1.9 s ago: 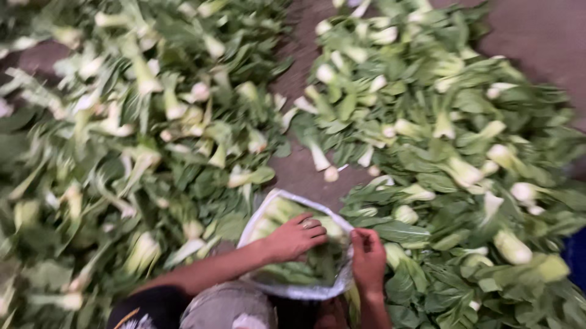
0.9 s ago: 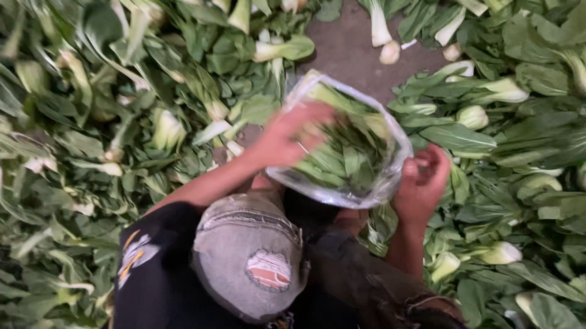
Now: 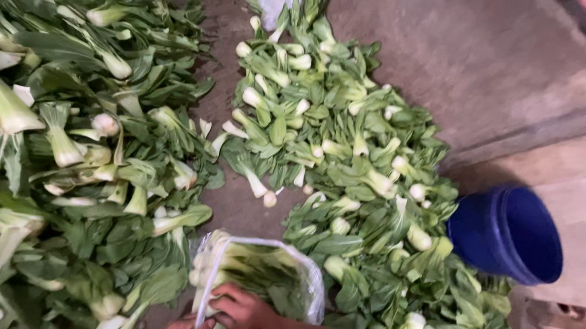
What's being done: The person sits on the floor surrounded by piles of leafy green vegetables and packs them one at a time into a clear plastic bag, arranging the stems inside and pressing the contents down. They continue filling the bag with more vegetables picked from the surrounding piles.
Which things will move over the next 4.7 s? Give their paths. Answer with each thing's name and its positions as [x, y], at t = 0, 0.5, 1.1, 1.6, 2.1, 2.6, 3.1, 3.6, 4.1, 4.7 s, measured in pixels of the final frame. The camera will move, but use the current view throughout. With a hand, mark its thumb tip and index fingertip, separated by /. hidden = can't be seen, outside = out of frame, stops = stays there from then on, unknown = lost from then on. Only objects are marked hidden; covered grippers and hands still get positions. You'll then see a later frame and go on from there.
clear plastic bag of bok choy: [258, 279] [262, 276] [252, 270] [256, 279] [249, 277] [268, 288] stops
left hand: [218, 312]/[215, 312] [209, 284]/[198, 283] [248, 276]/[230, 275] [257, 289]/[251, 274] [281, 270]/[289, 235] [273, 197]/[279, 191] [245, 207]/[248, 172] [244, 224]/[257, 218] [234, 236]/[240, 234] [251, 256]/[255, 255]
right hand: [218, 316]/[214, 306] [242, 312]/[237, 296] [255, 310]/[246, 295] [255, 310]/[253, 293] [270, 282]/[276, 268] [336, 241]/[332, 220] [325, 237]/[337, 226] [334, 251]/[340, 240] [305, 223]/[309, 201] [356, 213]/[356, 209]

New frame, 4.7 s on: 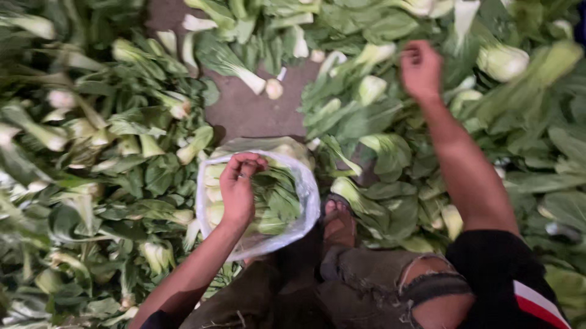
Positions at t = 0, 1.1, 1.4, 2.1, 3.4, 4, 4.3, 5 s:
pair of bok choy heads: hidden hidden hidden hidden [273, 105] [241, 78] [230, 79] [269, 133]
leafy bok choy head: [370, 91] [360, 61] [337, 66] [306, 135] stops
left hand: [252, 161]/[256, 160] [236, 134]/[239, 134] [255, 137]/[249, 121] [191, 144]/[194, 139] [130, 250]/[133, 244] [131, 201]/[137, 196] [131, 197]/[136, 197] [264, 177]/[253, 108]
right hand: [401, 51]/[403, 45] [347, 66]/[378, 25] [333, 71]/[350, 38] [347, 133]/[351, 130] [276, 122]/[278, 102] [234, 91]/[258, 55] [229, 97]/[244, 63] [277, 150]/[272, 118]

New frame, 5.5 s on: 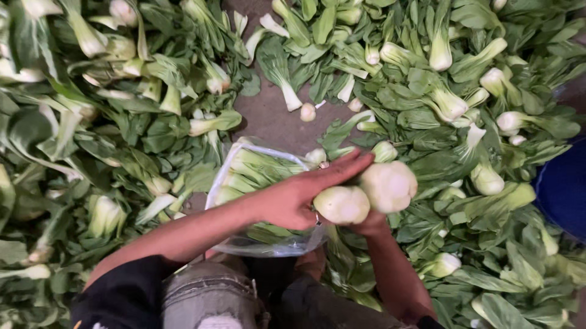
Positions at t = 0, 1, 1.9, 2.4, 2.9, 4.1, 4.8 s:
clear plastic bag of bok choy: [264, 196] [264, 196] [264, 196] [264, 196] [285, 200] [252, 185] [252, 188]
pair of bok choy heads: [366, 195] [331, 185] [385, 248] [99, 149] [297, 217] [247, 204] [274, 217]
left hand: [337, 220]/[366, 157] [332, 221]/[331, 146] [382, 269]/[402, 209] [103, 110]/[123, 87] [282, 239]/[283, 185] [236, 220]/[238, 205] [253, 219]/[270, 205]
right hand: [332, 199]/[346, 174] [299, 224]/[325, 172] [360, 268]/[399, 194] [360, 201]/[381, 177] [329, 242]/[346, 216] [280, 250]/[283, 236] [253, 260]/[254, 245]

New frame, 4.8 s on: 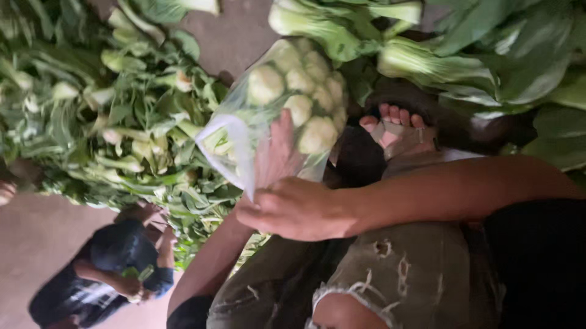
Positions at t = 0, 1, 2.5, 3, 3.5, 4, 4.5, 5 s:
clear plastic bag of bok choy: [277, 119] [279, 117] [293, 125] [294, 123] [295, 124] [298, 126] [292, 125] [286, 115]
leafy bok choy head: [313, 29] [313, 29] [313, 29] outside outside [423, 7] [398, 33] [424, 31]
left hand: [293, 148]/[292, 124] [296, 154]/[290, 122] [329, 148]/[315, 105] [334, 146]/[312, 101] [335, 143]/[315, 102] [334, 152]/[316, 107] [305, 160]/[303, 123] [289, 106]/[264, 82]
right hand: [264, 222]/[253, 213] [273, 213]/[264, 207] outside [308, 0]/outside outside [413, 42]/outside [380, 57]/outside [275, 167]/[249, 134]

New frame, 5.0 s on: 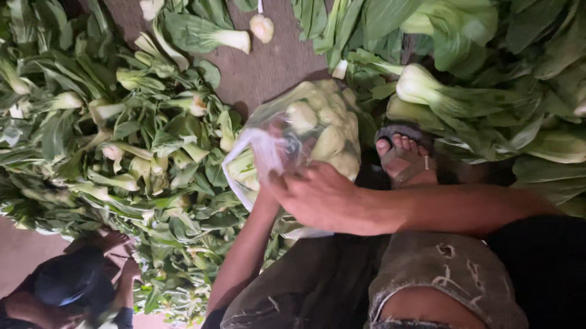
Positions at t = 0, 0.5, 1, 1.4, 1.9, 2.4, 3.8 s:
clear plastic bag of bok choy: [295, 151] [297, 150] [299, 148] [291, 152] [305, 157] [306, 156] [299, 140]
bok choy head with dark leaves: hidden hidden hidden [234, 68] [234, 68] [234, 68] [178, 319]
left hand: [303, 142]/[284, 120] [316, 140]/[292, 112] [328, 134]/[305, 101] [313, 148]/[300, 114] [249, 155]/[238, 152] [250, 142]/[244, 131] [252, 152]/[253, 147]
right hand: [296, 196]/[275, 163] [292, 208]/[274, 185] [287, 209]/[272, 187] [297, 196]/[273, 183] [355, 69]/[356, 60] [264, 45]/[273, 36] [190, 229]/[91, 157]

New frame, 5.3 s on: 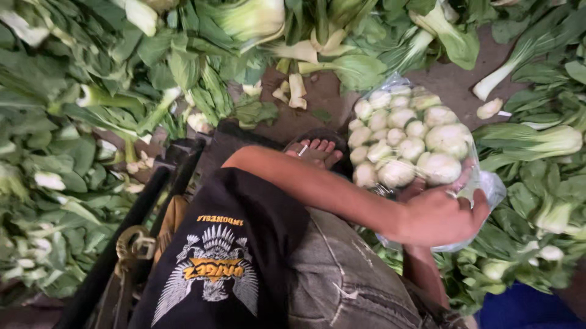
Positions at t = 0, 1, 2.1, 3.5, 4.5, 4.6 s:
clear plastic bag of bok choy: [421, 160] [393, 174] [411, 194] [363, 174] [481, 127] [495, 125]
left hand: [316, 156]/[323, 138] [349, 148]/[350, 130] [439, 255]/[463, 263] [400, 204]/[415, 201] [477, 63]/[480, 58] [529, 42]/[521, 43]
right hand: [404, 184]/[445, 178] [415, 242]/[428, 222] [392, 235]/[383, 228] [324, 195]/[296, 203] [560, 141]/[527, 156] outside/[577, 144]

